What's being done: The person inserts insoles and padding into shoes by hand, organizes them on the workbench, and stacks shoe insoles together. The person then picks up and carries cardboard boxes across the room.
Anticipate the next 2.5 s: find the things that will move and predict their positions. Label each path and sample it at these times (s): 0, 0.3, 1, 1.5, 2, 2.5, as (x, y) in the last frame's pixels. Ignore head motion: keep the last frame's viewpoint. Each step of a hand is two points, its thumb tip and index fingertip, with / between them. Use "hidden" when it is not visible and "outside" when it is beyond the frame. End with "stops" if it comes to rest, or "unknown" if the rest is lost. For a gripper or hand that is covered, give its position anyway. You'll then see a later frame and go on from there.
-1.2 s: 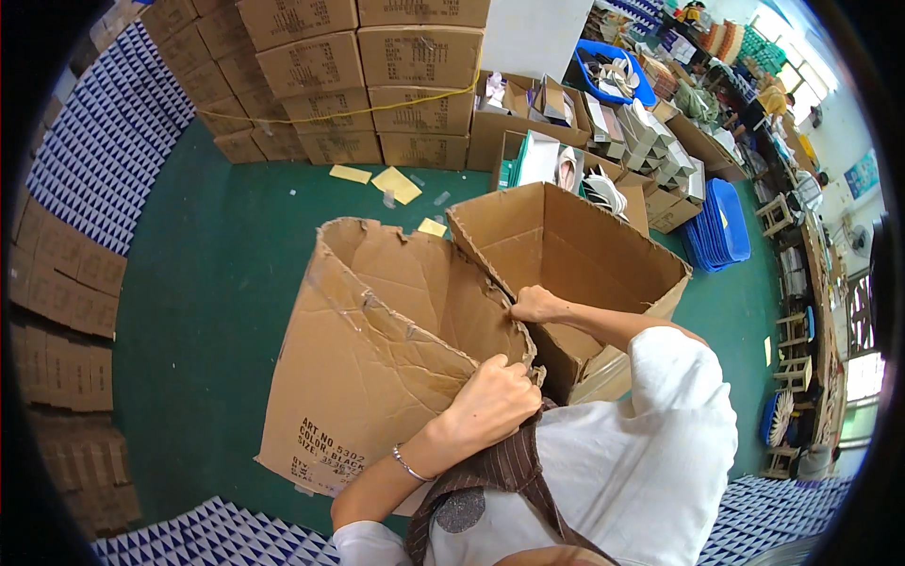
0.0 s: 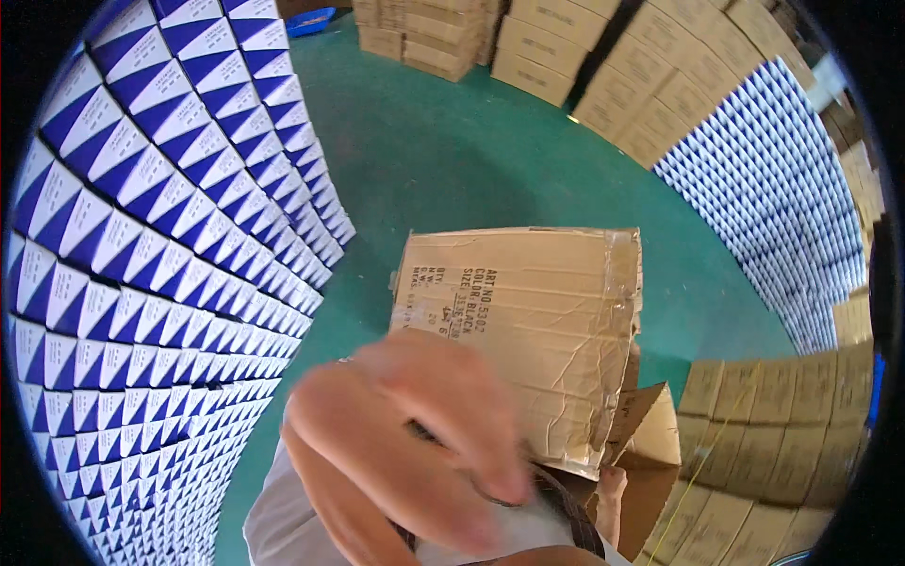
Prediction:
open cardboard box with printed label and torn rim: (523, 333) (503, 223) (402, 63) (323, 25) (269, 19) (249, 26)
open plain brown cardboard box: (641, 460) (654, 315) (530, 37) outside outside outside
left hand: (441, 540)/(443, 547) (345, 224)/(349, 215) (360, 191)/(361, 196) (311, 71)/(312, 73) (273, 85)/(273, 88) (216, 78)/(216, 80)
right hand: (599, 467)/(601, 470) (619, 326)/(619, 331) (502, 49)/(510, 53) outside outside (290, 4)/(294, 5)

